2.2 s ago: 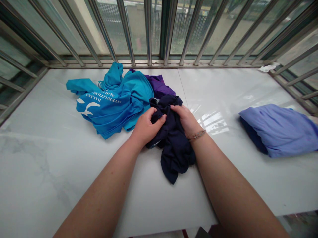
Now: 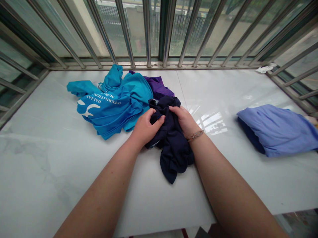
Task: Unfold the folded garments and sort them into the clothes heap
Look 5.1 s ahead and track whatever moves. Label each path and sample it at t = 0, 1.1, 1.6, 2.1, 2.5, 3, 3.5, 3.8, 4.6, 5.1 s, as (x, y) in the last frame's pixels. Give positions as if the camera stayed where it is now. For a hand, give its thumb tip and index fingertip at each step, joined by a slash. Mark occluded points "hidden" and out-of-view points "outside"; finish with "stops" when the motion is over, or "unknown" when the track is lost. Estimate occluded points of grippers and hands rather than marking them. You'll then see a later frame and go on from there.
dark navy T-shirt: (171, 136) (171, 135) (172, 133) (171, 133) (171, 133) (170, 133) (172, 126) (176, 123) (134, 99) (143, 96)
left hand: (164, 117)/(160, 118) (164, 116)/(161, 118) (164, 115)/(160, 117) (157, 109)/(157, 111) (157, 108)/(156, 109) (149, 104)/(150, 104) (137, 99)/(143, 101) (151, 108)/(140, 99) (125, 103)/(115, 93) (154, 112)/(148, 106)

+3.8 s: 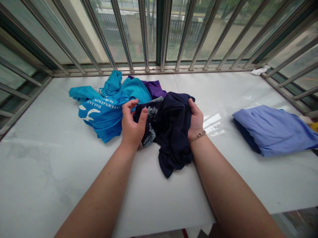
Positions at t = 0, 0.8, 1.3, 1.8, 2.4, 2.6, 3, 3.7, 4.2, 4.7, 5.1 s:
dark navy T-shirt: (171, 126) (133, 103) (141, 100) (133, 100) stops
lavender T-shirt: (275, 129) (275, 129) (275, 129) (275, 129) (275, 129) (275, 129) (275, 129) (277, 129) (231, 111) (177, 100) (177, 98)
left hand: (148, 111)/(139, 103) (123, 107)/(114, 98) (152, 115)/(146, 109) (151, 111)/(150, 103) (131, 103)/(143, 108) (147, 108)/(158, 114) (150, 111)/(153, 108) (151, 111)/(153, 110) (151, 110)/(153, 110) (157, 114)/(159, 111) (157, 115)/(164, 116)
right hand: (188, 98)/(176, 100) (190, 96)/(178, 99) (181, 98)/(169, 98) (178, 97)/(166, 100) (219, 97)/(200, 99) (228, 96)/(210, 100) (248, 107)/(236, 103) (249, 114)/(235, 110) (213, 90)/(211, 108) (191, 98)/(191, 110) (184, 104)/(182, 92)

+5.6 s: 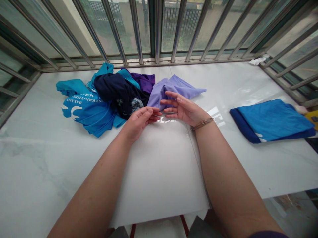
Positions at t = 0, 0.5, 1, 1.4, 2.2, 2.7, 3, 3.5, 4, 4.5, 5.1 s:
left hand: (155, 110)/(159, 110) (160, 113)/(161, 115) (164, 118)/(163, 120) (164, 119)/(163, 120) (166, 122)/(165, 123) (166, 123)/(166, 124) (164, 120)/(164, 120) (164, 120)/(164, 121) (164, 121)/(164, 122) (164, 121)/(164, 122) (165, 123)/(166, 124)
right hand: (174, 99)/(166, 93) (173, 100)/(164, 100) (171, 99)/(165, 99) (171, 99)/(166, 99) (170, 99)/(165, 99) (168, 100)/(165, 100) (169, 97)/(165, 99) (173, 90)/(166, 99) (172, 90)/(166, 99) (179, 85)/(166, 99) (174, 88)/(166, 99)

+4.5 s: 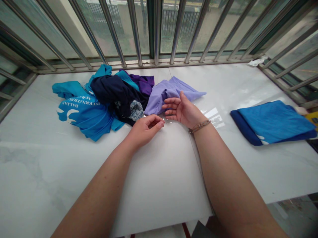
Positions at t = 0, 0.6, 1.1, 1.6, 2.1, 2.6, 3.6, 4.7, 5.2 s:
lavender T-shirt: (171, 91) (171, 91) (171, 91) (171, 91) (171, 91) (171, 91) (171, 91) (160, 118) (154, 132)
left hand: (164, 124)/(164, 124) (165, 126)/(166, 127) (165, 126)/(166, 127) (165, 126)/(166, 127) (165, 127)/(166, 128) (165, 127)/(166, 128) (165, 129)/(167, 129) (151, 115)/(149, 109) unknown
right hand: (179, 87)/(166, 101) (174, 90)/(166, 101) (172, 92)/(166, 102) (171, 93)/(167, 102) (170, 93)/(167, 102) (169, 94)/(166, 102) (169, 94)/(167, 103) (186, 107)/(176, 109) (173, 114)/(170, 112)

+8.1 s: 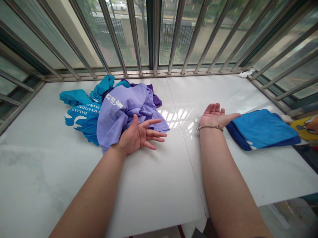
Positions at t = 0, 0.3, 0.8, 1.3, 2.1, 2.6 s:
lavender T-shirt: (127, 111) (122, 111) (101, 112) (99, 113) stops
bright blue gradient T-shirt: (263, 128) (263, 128) (219, 102) (166, 124) (164, 146) (181, 128)
left hand: (139, 113)/(162, 123) (135, 110)/(151, 108) (125, 108)/(120, 103) (151, 129)/(155, 119) (137, 114)/(145, 115) (165, 136)/(164, 123)
right hand: (238, 109)/(224, 108) (247, 113)/(235, 109) (203, 95)/(201, 102) (183, 103)/(187, 113) (168, 127)/(161, 127) unknown

